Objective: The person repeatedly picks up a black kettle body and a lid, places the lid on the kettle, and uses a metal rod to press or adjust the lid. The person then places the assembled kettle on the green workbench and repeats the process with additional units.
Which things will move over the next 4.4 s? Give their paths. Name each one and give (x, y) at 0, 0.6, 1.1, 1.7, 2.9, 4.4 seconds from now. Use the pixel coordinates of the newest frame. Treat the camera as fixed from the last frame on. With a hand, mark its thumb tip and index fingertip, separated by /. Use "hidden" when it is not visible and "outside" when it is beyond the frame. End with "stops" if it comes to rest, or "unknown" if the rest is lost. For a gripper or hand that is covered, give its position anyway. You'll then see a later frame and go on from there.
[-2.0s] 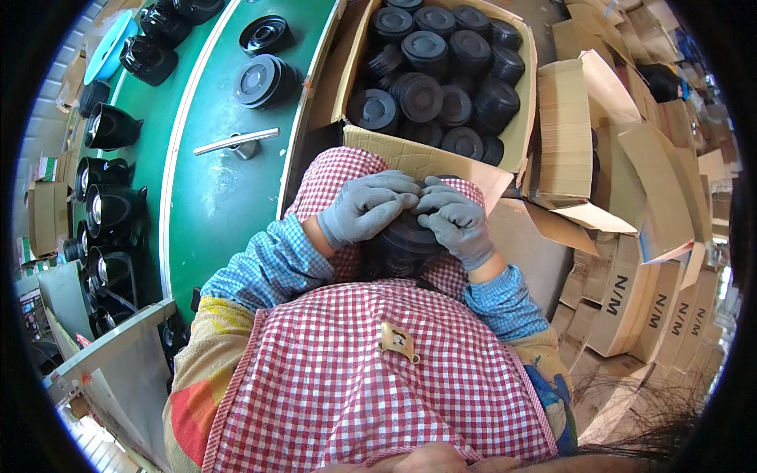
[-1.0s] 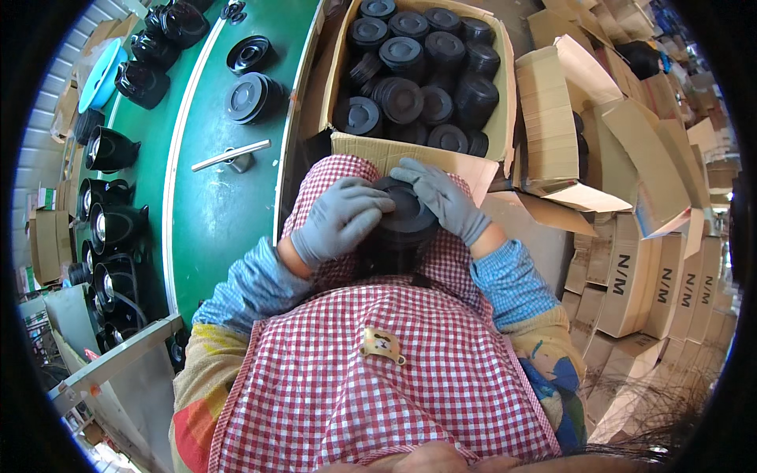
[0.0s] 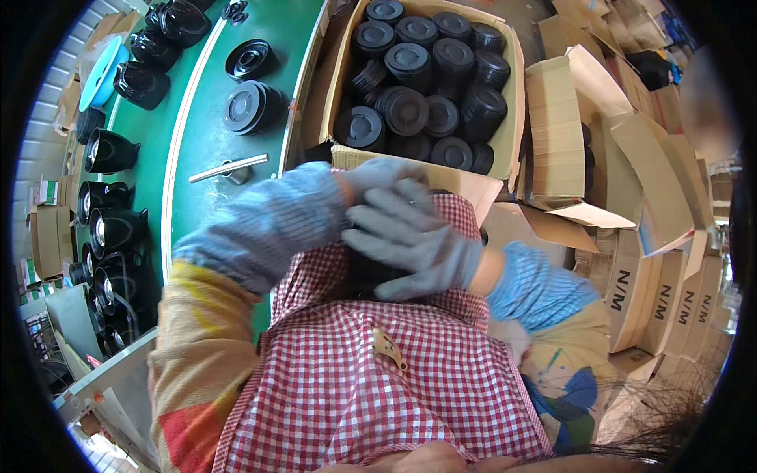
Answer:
metal T-handle tool: (232, 169) (232, 169) (232, 169) (232, 169) (405, 213) (403, 236)
left hand: (426, 197)/(427, 196) (436, 201)/(436, 194) (415, 209)/(426, 201) (439, 214)/(431, 208) (375, 230)/(368, 220) (377, 169)/(377, 160)
right hand: (383, 296)/(351, 237) (350, 303)/(319, 265) (409, 268)/(380, 223) (351, 284)/(321, 259) (432, 225)/(410, 195) (398, 259)/(378, 211)

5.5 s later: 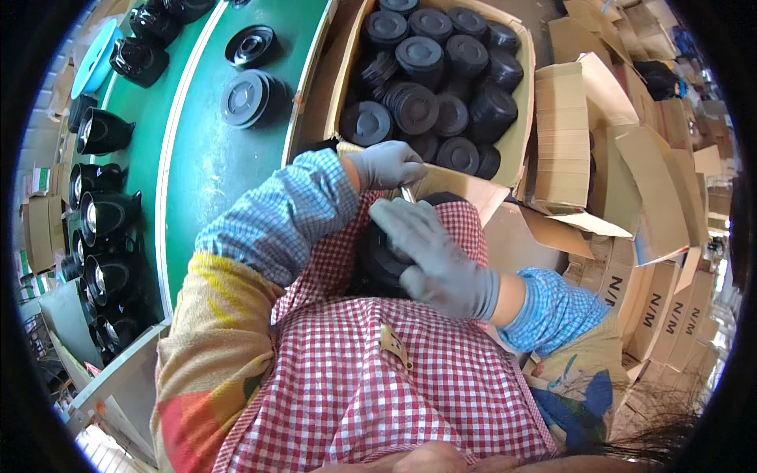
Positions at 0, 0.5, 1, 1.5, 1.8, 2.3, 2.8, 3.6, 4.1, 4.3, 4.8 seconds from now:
black kettle body: (381, 266) (381, 266) (381, 266) (393, 247) (302, 205) (166, 60) (155, 45) stops
round black lid: (389, 245) (389, 245) (389, 245) (401, 214) (340, 244) hidden hidden hidden hidden hidden hidden
metal T-handle tool: (408, 201) (407, 212) (429, 232) (460, 136) (385, 116) (230, 185) (234, 179) stops
black kettle body: (104, 131) (104, 131) (104, 131) (104, 131) (104, 131) (104, 131) (104, 131) (114, 100) (405, 237) (406, 270) (406, 261)
left hand: (412, 173)/(403, 179) (464, 306)/(456, 282) (402, 290)/(387, 292) (347, 290)/(355, 286) (244, 263)/(242, 253) (155, 79)/(159, 79) (153, 55)/(147, 64) (135, 126)/(118, 113) (405, 286)/(411, 267) (388, 308)/(397, 294) (268, 116)/(240, 87)
right hand: (403, 284)/(383, 213) (441, 190)/(387, 180) (425, 227)/(442, 217) (478, 143)/(470, 153) (406, 125)/(408, 126) (249, 182)/(247, 165) (387, 186)/(382, 177) (315, 145)/(310, 93) (439, 211)/(422, 172) (422, 238)/(394, 212) (481, 163)/(464, 150)

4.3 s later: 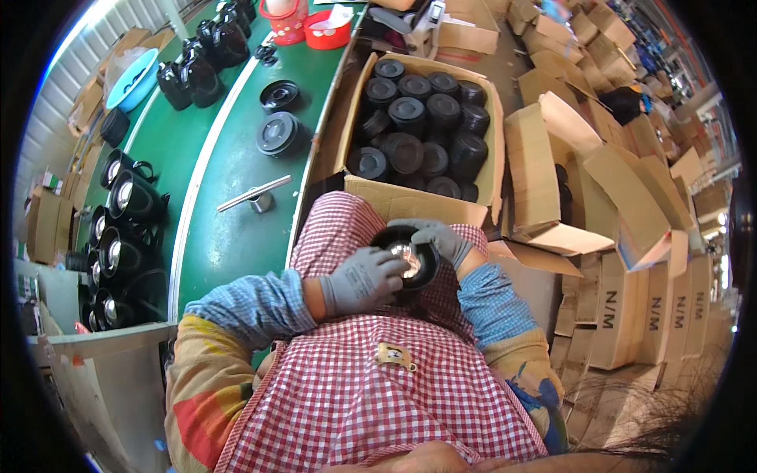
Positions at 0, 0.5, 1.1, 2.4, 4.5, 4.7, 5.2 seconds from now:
black kettle body: (405, 260) (404, 250) (404, 250) (404, 267) (378, 275) (390, 265) (403, 266)
round black lid: (276, 131) (280, 134) (416, 195) (413, 237) hidden (407, 224) (413, 232)
left hand: (391, 297)/(398, 280) (291, 154)/(270, 129) (393, 211)/(408, 191) (394, 234)/(405, 225) (423, 238)/(428, 232) (421, 235)/(430, 227) (348, 186)/(343, 168)
right hand: (416, 238)/(392, 223) (457, 179)/(444, 175) (450, 189)/(414, 198) (424, 241)/(416, 222) (391, 274)/(369, 249) (408, 271)/(384, 237) (426, 229)/(423, 185)

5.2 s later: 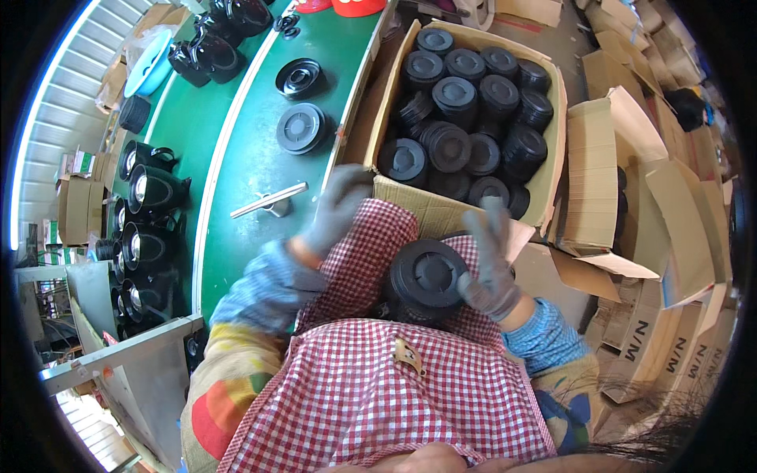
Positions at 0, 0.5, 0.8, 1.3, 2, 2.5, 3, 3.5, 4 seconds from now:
metal T-handle tool: (271, 200) (369, 216) (447, 257) (447, 268) (445, 264) (447, 273) (438, 260) (521, 232) (466, 199)
black kettle body: (419, 298) (419, 298) (419, 298) (419, 298) (419, 298) (419, 298) (419, 298) (419, 298) (329, 206)
left hand: (371, 197)/(367, 175) (324, 226)/(329, 210) (422, 259)/(422, 243) (419, 297)/(419, 278) (434, 263)/(422, 265) (434, 261)/(418, 257) (443, 224)/(439, 225) (374, 240)/(390, 235) (291, 248)/(290, 228)
right hand: (451, 281)/(457, 222) (428, 261)/(422, 200) (463, 272)/(451, 238) (455, 271)/(436, 249) (451, 288)/(419, 246) (452, 295)/(432, 250) (434, 286)/(430, 240) (526, 247)/(522, 205) (463, 215)/(472, 167)

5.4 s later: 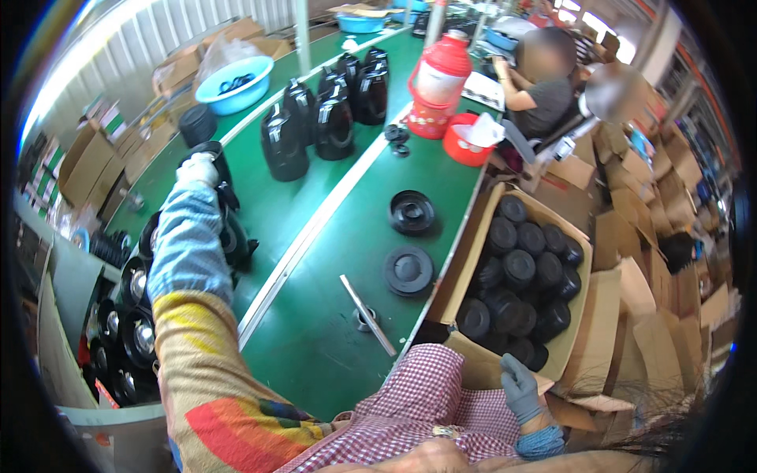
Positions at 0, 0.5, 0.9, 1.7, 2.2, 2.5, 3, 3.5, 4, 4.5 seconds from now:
black kettle body: (208, 166) (476, 307) (475, 434) (488, 426) (488, 426) (488, 426) (482, 437) (481, 439) (491, 444) (493, 441)
round black lid: (408, 270) (408, 270) (408, 270) (408, 262) (532, 368) (550, 410) (525, 425) (516, 426) (524, 431) (525, 425)
left hand: (209, 163)/(213, 150) (418, 317)/(423, 307) (452, 423)/(466, 424) (401, 284)/(397, 248) (485, 363)/(503, 346) (529, 380)/(537, 383) (510, 400)/(506, 410) (506, 407)/(503, 412) (507, 424)/(520, 374) (497, 415)/(510, 371)
right hand: (503, 378)/(507, 358) (534, 390)/(544, 365) (500, 410)/(502, 390) (541, 380)/(539, 366) (564, 384)/(558, 359) (555, 425)/(544, 402) (522, 435)/(519, 425) (516, 426)/(507, 423) (518, 434)/(517, 407) (515, 442)/(512, 411)

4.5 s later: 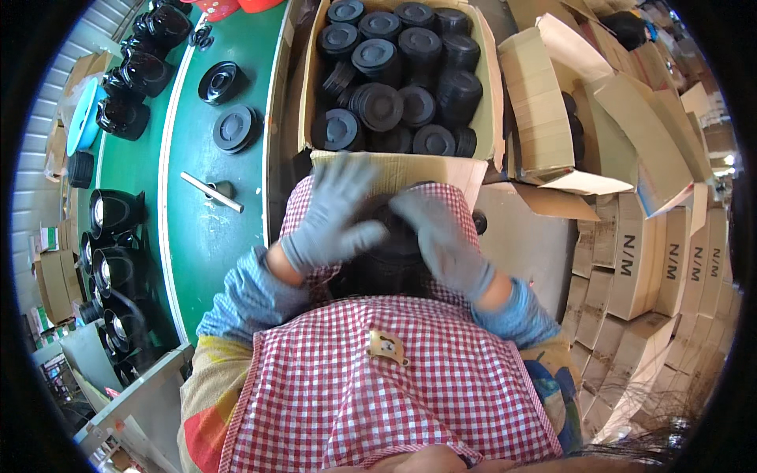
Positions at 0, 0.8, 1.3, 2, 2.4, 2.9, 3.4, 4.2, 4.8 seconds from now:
metal T-handle tool: (214, 192) (214, 192) (214, 192) (213, 197) (354, 184) (394, 193) (392, 203) (391, 188) (449, 135)
black kettle body: (384, 263) (386, 257) (342, 273) (383, 256) stops
left hand: (378, 226)/(367, 163) (403, 201)/(407, 192) (423, 203)/(425, 200) (201, 183)/(206, 167) (328, 194)/(332, 171) (379, 199)/(388, 183) (386, 183)/(391, 182) (458, 260)/(439, 245) (327, 243)/(345, 235)
right hand: (405, 258)/(393, 213) (397, 265)/(366, 204) (360, 276)/(329, 237) (438, 178)/(432, 142) (379, 192)/(366, 150) (409, 205)/(404, 181) (400, 232)/(377, 179) (387, 160)/(360, 168) (459, 144)/(452, 147)

